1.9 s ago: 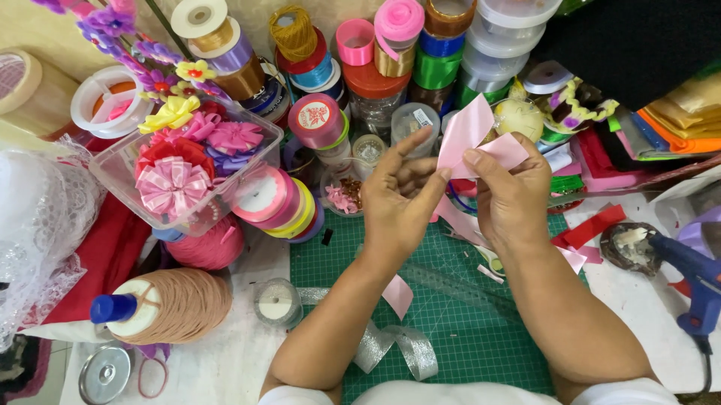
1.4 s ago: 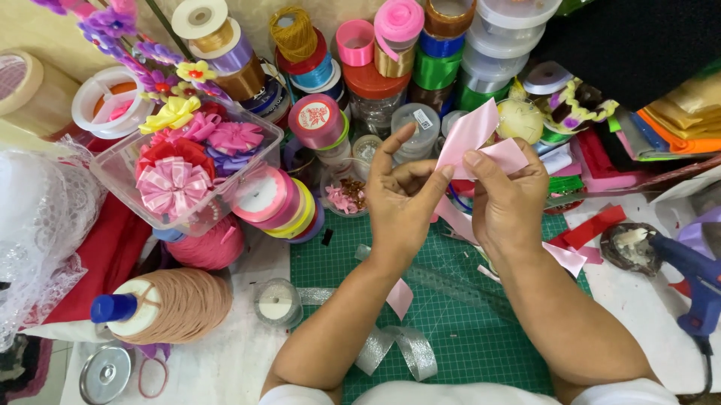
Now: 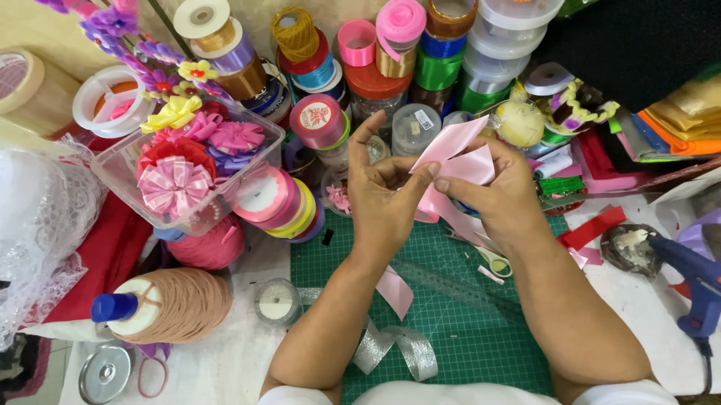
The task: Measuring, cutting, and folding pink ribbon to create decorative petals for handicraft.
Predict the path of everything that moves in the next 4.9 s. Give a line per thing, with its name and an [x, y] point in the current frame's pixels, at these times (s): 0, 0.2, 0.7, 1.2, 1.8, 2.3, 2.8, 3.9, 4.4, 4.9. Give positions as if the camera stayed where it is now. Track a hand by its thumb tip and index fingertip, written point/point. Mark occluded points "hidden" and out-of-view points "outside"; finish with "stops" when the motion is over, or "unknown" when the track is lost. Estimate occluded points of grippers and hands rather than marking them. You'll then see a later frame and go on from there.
pink satin ribbon piece: [458, 154] [459, 154] [462, 157] [459, 153] [459, 173] [458, 187] [443, 189] [428, 188] [419, 188] [432, 196]
left hand: [435, 166]/[379, 116] [435, 165]/[376, 116] [442, 169]/[387, 117] [437, 168]/[380, 117] [440, 180]/[402, 114] [448, 193]/[426, 119] [432, 172]/[388, 116] [424, 161]/[370, 115] [419, 158]/[361, 113] [432, 164]/[377, 115]
right hand: [432, 186]/[449, 152] [434, 185]/[450, 154] [434, 193]/[449, 155] [437, 189]/[452, 154] [470, 172]/[492, 119] [451, 189]/[462, 197] [447, 167]/[448, 167] [440, 164]/[434, 169] [430, 182]/[424, 167] [436, 176]/[439, 171]

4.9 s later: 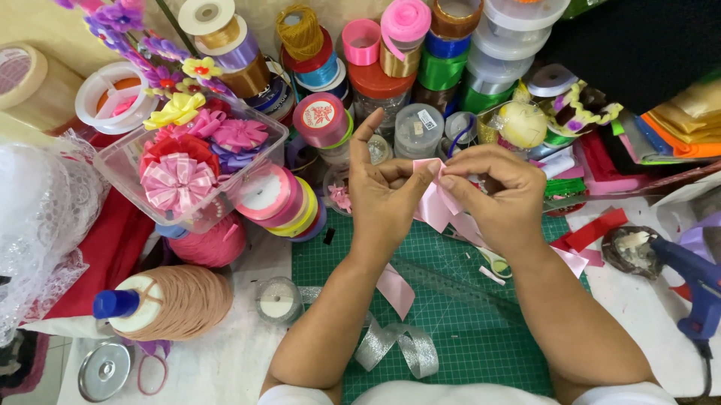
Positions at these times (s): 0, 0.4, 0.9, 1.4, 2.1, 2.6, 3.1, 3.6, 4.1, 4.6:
pink satin ribbon piece: [436, 196] [442, 200] [447, 202] [446, 207] [457, 171] [453, 177] [450, 182] [448, 188] [442, 216] [471, 179]
left hand: [436, 164]/[382, 115] [440, 170]/[388, 116] [446, 174]/[400, 117] [449, 179]/[403, 115] [458, 188]/[409, 118] [456, 189]/[408, 118] [453, 192]/[412, 117] [458, 210]/[415, 119] [449, 196]/[416, 117] [443, 183]/[409, 116]
right hand: [440, 176]/[444, 171] [439, 187]/[448, 179] [445, 195]/[459, 172] [447, 198]/[456, 172] [467, 169]/[489, 148] [461, 174]/[480, 153] [455, 180]/[470, 157] [452, 194]/[464, 157] [447, 211]/[445, 165] [462, 186]/[473, 142]

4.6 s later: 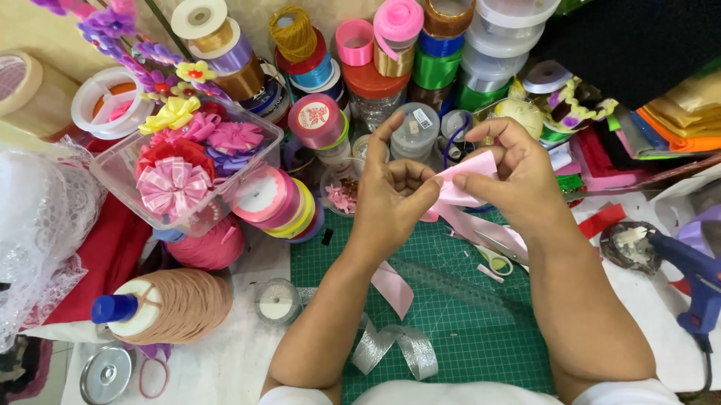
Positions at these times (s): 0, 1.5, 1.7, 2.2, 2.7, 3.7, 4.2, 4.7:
left hand: [438, 182]/[402, 116] [439, 181]/[383, 111] [440, 181]/[384, 112] [439, 179]/[385, 112] [442, 179]/[385, 113] [454, 179]/[380, 117] [445, 169]/[382, 126] [455, 171]/[385, 112]
right hand: [458, 185]/[467, 141] [447, 182]/[453, 138] [443, 186]/[451, 144] [444, 180]/[452, 141] [446, 180]/[457, 139] [461, 162]/[478, 124] [459, 169]/[480, 129] [454, 180]/[456, 156]

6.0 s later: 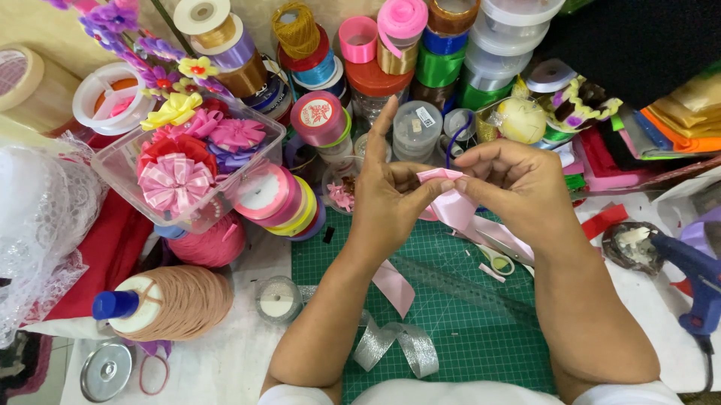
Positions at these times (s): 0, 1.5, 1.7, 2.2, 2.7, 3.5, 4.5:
pink satin ribbon piece: [448, 194] [427, 164] [430, 164] [429, 164] [431, 173] [418, 164] [435, 169]
left hand: [451, 182]/[387, 102] [418, 160]/[352, 107] [421, 163]/[353, 110] [421, 162]/[347, 105] [416, 162]/[348, 108] [401, 153]/[316, 104] [417, 157]/[337, 105]
right hand: [457, 186]/[459, 164] [422, 193]/[425, 190] [424, 191]/[429, 192] [420, 194]/[423, 188] [430, 195]/[430, 182] [436, 177]/[432, 171] [417, 195]/[422, 186]

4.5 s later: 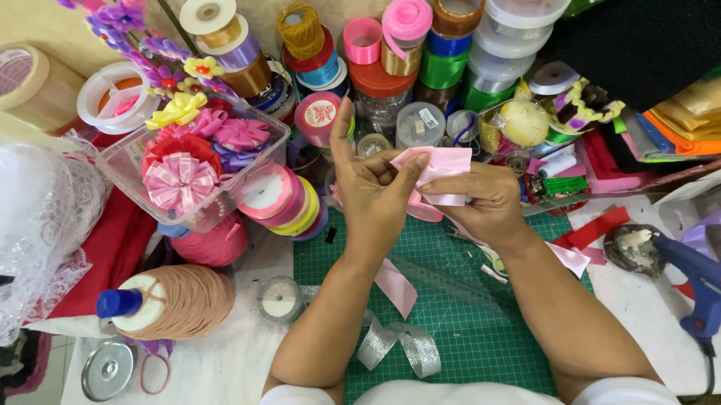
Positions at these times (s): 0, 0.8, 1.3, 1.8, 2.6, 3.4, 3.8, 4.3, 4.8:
pink satin ribbon piece: [439, 170] [443, 161] [448, 162] [450, 163] [452, 171] [465, 163] [456, 170] stops
left hand: [422, 158]/[342, 105] [432, 159]/[346, 110] [437, 162]/[358, 112] [438, 166]/[371, 115] [443, 169]/[386, 110] [457, 176]/[385, 113] [452, 171]/[383, 107] [448, 174]/[380, 109] [446, 175]/[386, 109]
right hand: [422, 196]/[427, 187] [439, 176]/[442, 169] [441, 168]/[449, 165] [445, 168]/[459, 163] [445, 179]/[471, 134] [465, 168]/[491, 137] [454, 173]/[479, 142] [446, 178]/[471, 146] [448, 179]/[468, 149]

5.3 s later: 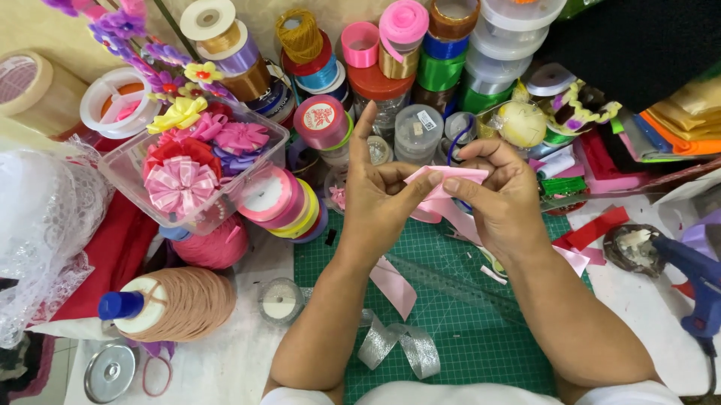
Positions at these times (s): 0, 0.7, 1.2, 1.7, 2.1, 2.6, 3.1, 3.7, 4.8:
pink satin ribbon piece: [446, 178] [446, 179] [440, 179] [440, 173] [445, 165] [420, 164] [431, 192] [430, 185] [424, 176]
left hand: [435, 177]/[370, 109] [433, 177]/[371, 105] [433, 182]/[365, 105] [436, 178]/[362, 105] [431, 166]/[377, 116] [418, 170]/[361, 114] [429, 187]/[382, 114] [429, 188]/[384, 112] [412, 168]/[339, 107]
right hand: [442, 184]/[462, 155] [440, 184]/[460, 156] [434, 189]/[448, 162] [436, 177]/[442, 171] [444, 182]/[448, 175] [422, 183]/[425, 184] [428, 201]/[432, 194] [429, 191]/[437, 186] [437, 195]/[441, 167]

